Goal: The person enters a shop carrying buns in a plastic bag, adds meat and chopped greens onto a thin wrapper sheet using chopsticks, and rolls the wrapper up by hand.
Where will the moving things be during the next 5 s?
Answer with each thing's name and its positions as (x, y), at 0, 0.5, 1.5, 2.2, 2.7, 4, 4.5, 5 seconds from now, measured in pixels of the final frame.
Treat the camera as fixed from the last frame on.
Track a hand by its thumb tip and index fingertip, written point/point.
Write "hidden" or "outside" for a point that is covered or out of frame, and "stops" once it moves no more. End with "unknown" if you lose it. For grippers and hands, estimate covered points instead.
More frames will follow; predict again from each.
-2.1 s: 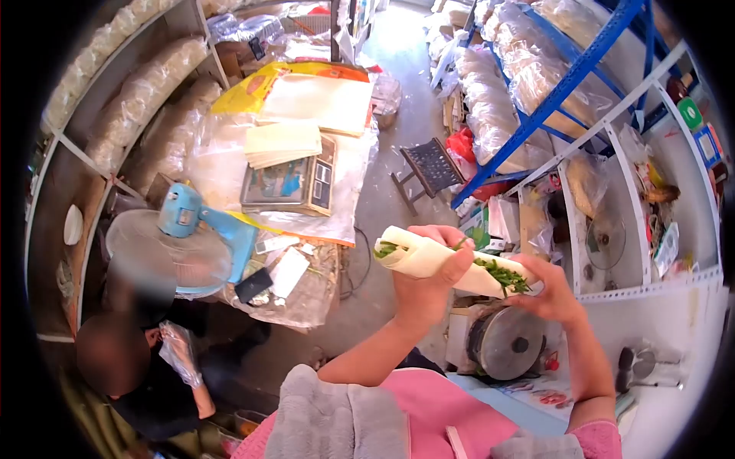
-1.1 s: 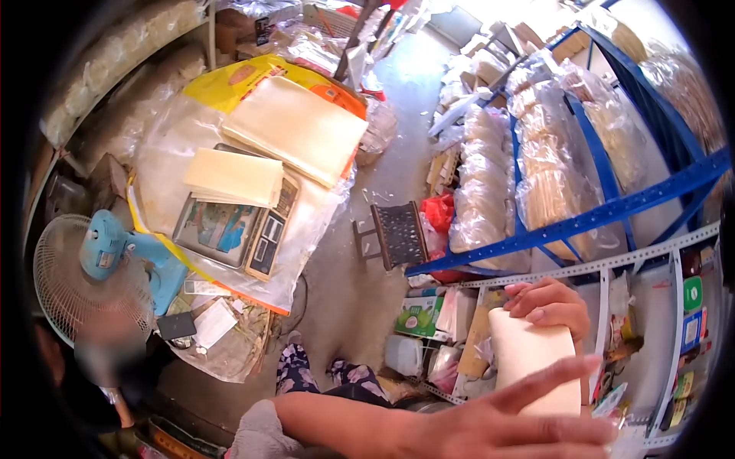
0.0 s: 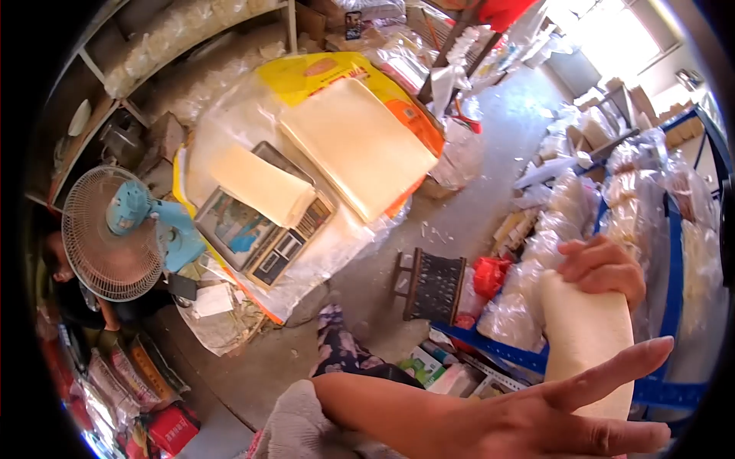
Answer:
rolled wrap filled with chopped greens: (587, 342) (587, 123) (535, 124) (478, 141) (478, 151) (354, 111) (354, 113) (353, 142)
left hand: outside (620, 107)/(625, 124) (550, 116)/(539, 94) (480, 137)/(469, 129) (480, 143)/(471, 133) (351, 109)/(340, 104) (350, 112)/(338, 105) (348, 147)/(336, 137)
right hand: (567, 300)/(580, 282) (577, 147)/(584, 136) (556, 152)/(555, 137) (517, 220)/(516, 217) (475, 245)/(474, 243) (425, 227)/(423, 221) (427, 219)/(425, 216) (438, 210)/(436, 209)

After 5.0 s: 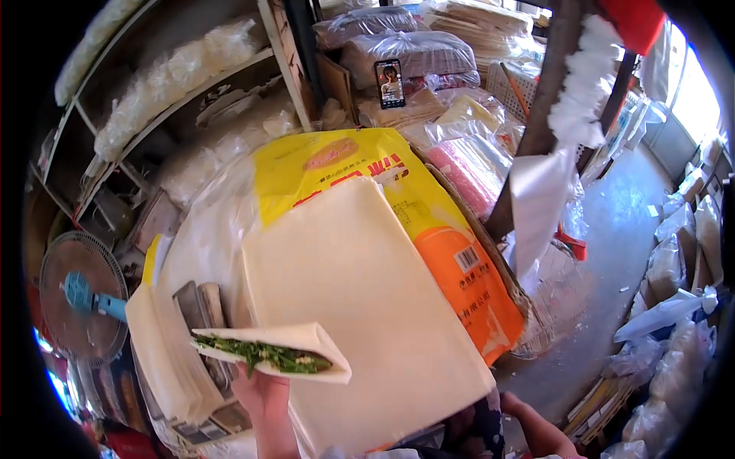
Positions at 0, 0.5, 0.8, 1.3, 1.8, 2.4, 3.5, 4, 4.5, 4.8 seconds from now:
rolled wrap filled with chopped greens: (273, 352) outside outside outside outside outside outside outside outside outside
left hand: (241, 372)/(236, 336) outside outside outside outside outside outside/(366, 452) outside outside outside
right hand: (490, 405)/(491, 399) (597, 436)/(606, 412) unknown

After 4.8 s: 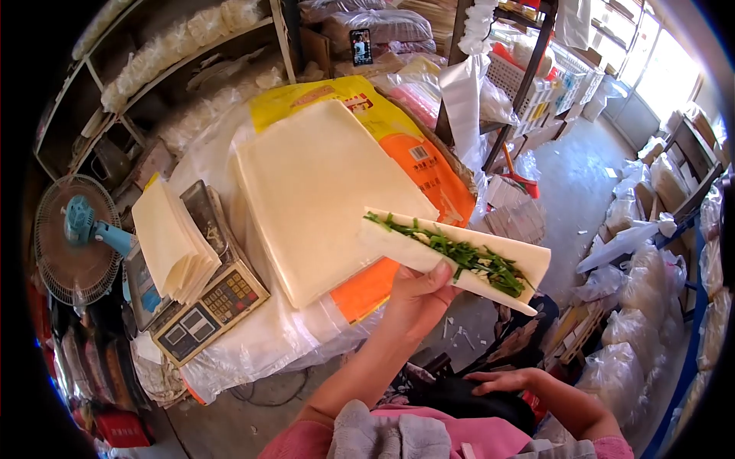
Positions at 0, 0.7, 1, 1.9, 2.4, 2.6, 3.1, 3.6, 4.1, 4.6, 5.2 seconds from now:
rolled wrap filled with chopped greens: (457, 256) (459, 255) (463, 254) (472, 269) (532, 290) (535, 284) (529, 265) (526, 261) (540, 255) (547, 252) (536, 260)
left hand: (445, 266)/(444, 230) (452, 262)/(447, 236) (461, 264)/(453, 237) (492, 277)/(476, 239) (517, 359)/(521, 341) (532, 367)/(541, 356) (570, 349)/(581, 339) (582, 352)/(590, 344) (597, 344)/(604, 339) (600, 323)/(606, 318) (582, 312)/(588, 307)
right hand: (473, 392)/(463, 381) (487, 380)/(488, 372) (536, 302)/(559, 249) (517, 296)/(524, 255) (543, 292)/(549, 274) (543, 285)/(556, 268) (530, 259)/(534, 247) (528, 249)/(530, 239) (537, 242)/(539, 232) (538, 236)/(543, 227) (526, 248)/(526, 235)

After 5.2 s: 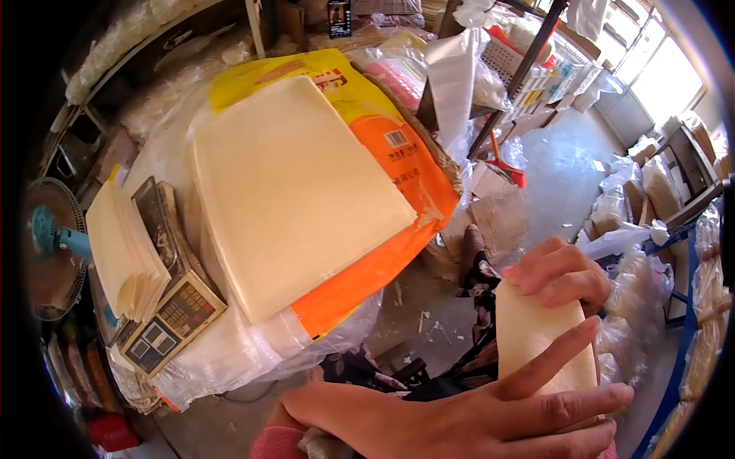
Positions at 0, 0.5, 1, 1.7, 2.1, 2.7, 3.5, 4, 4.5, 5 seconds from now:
rolled wrap filled with chopped greens: (544, 342) (525, 336) (541, 311) (561, 278) (556, 289) (466, 269) (280, 120) (301, 81) stops
left hand: (586, 426)/(594, 425) (537, 447)/(546, 457) (546, 431)/(556, 433) (588, 397)/(583, 402) (564, 391)/(580, 366) (468, 280)/(458, 238) (258, 113)/(261, 95) (286, 79)/(289, 70) (293, 80)/(295, 73) (294, 81)/(296, 75)
right hand: (531, 313)/(534, 293) (523, 309)/(530, 289) (551, 330)/(553, 287) (574, 310)/(573, 254) (543, 278)/(550, 252) (487, 320)/(495, 281) (375, 124)/(381, 103) (349, 47)/(352, 37) (340, 38)/(343, 33) (335, 27)/(342, 19)

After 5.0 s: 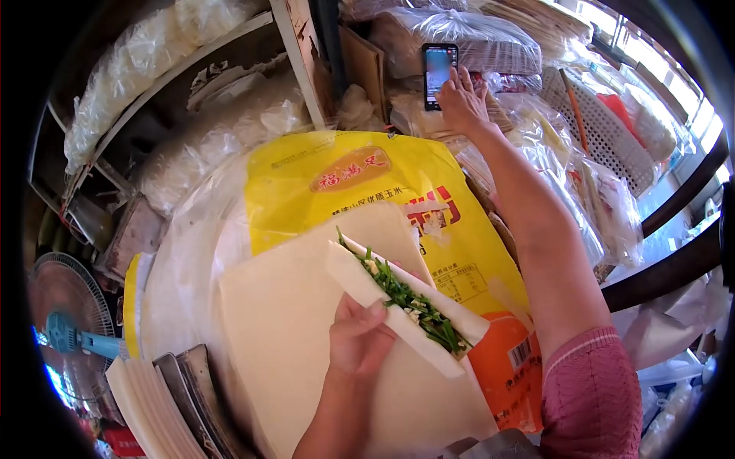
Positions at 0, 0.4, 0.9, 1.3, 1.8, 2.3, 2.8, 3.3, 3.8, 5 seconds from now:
rolled wrap filled with chopped greens: (407, 303) (406, 303) (403, 302) (405, 302) (407, 303) (411, 308) (444, 445) outside (414, 431) hidden
right hand: (438, 97)/(447, 83) (454, 113)/(462, 100) (451, 118)/(454, 106) (445, 120)/(449, 109) (453, 118)/(456, 108) (478, 194)/(477, 184) outside outside outside outside

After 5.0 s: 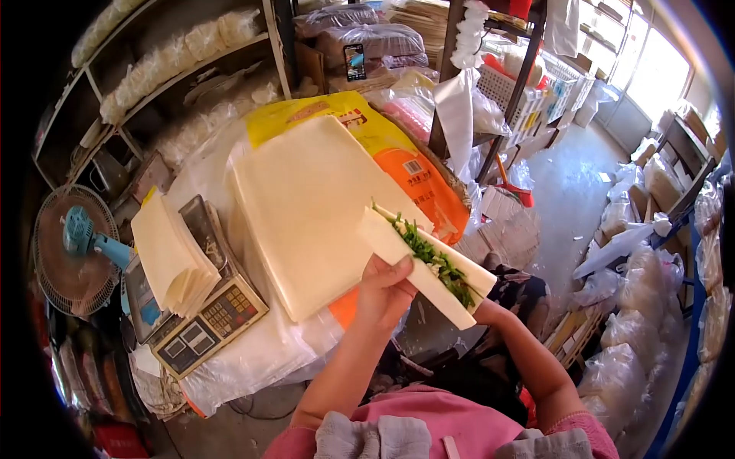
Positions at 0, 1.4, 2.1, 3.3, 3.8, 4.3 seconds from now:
rolled wrap filled with chopped greens: (427, 263) (447, 230) (452, 232) (473, 236) (470, 240) (464, 237)
left hand: (407, 259)/(409, 228) (437, 229)/(428, 200) (455, 245)/(436, 205) (466, 264)/(468, 219) (471, 267)/(467, 216) (465, 248)/(457, 220)
right hand: (450, 317)/(444, 299) (475, 281)/(471, 274) (488, 271)/(501, 219) (491, 246)/(493, 221) (484, 238)/(484, 230) (475, 227)/(470, 222)

